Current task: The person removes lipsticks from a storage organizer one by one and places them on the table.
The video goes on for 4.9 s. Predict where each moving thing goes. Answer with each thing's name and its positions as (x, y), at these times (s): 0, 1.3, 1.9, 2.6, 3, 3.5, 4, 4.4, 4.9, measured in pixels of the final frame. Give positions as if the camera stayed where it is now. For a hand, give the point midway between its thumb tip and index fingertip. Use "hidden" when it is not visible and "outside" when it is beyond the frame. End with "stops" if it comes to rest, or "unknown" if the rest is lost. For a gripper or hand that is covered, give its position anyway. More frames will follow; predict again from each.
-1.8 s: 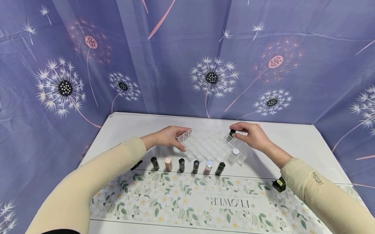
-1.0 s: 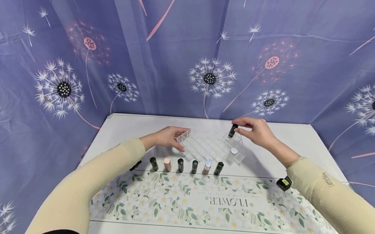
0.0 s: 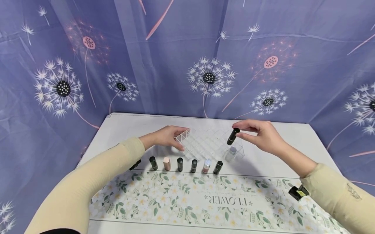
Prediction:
black lipstick: (233, 136) (233, 163) (231, 167) stops
right hand: (238, 131) (237, 158) (235, 163) (234, 164) (234, 164) (235, 163) (238, 154) (239, 146) (239, 143)

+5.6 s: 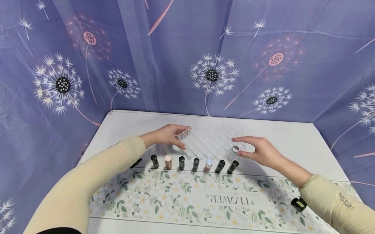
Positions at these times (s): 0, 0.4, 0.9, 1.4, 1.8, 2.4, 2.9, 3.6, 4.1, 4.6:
silver lipstick: (234, 152) (234, 152) (234, 152) (235, 150) (237, 147) (240, 145) (245, 149) (250, 155) (250, 160) (248, 165)
right hand: (238, 147) (237, 149) (237, 150) (238, 146) (240, 144) (245, 141) (250, 145) (254, 150) (254, 156) (253, 160)

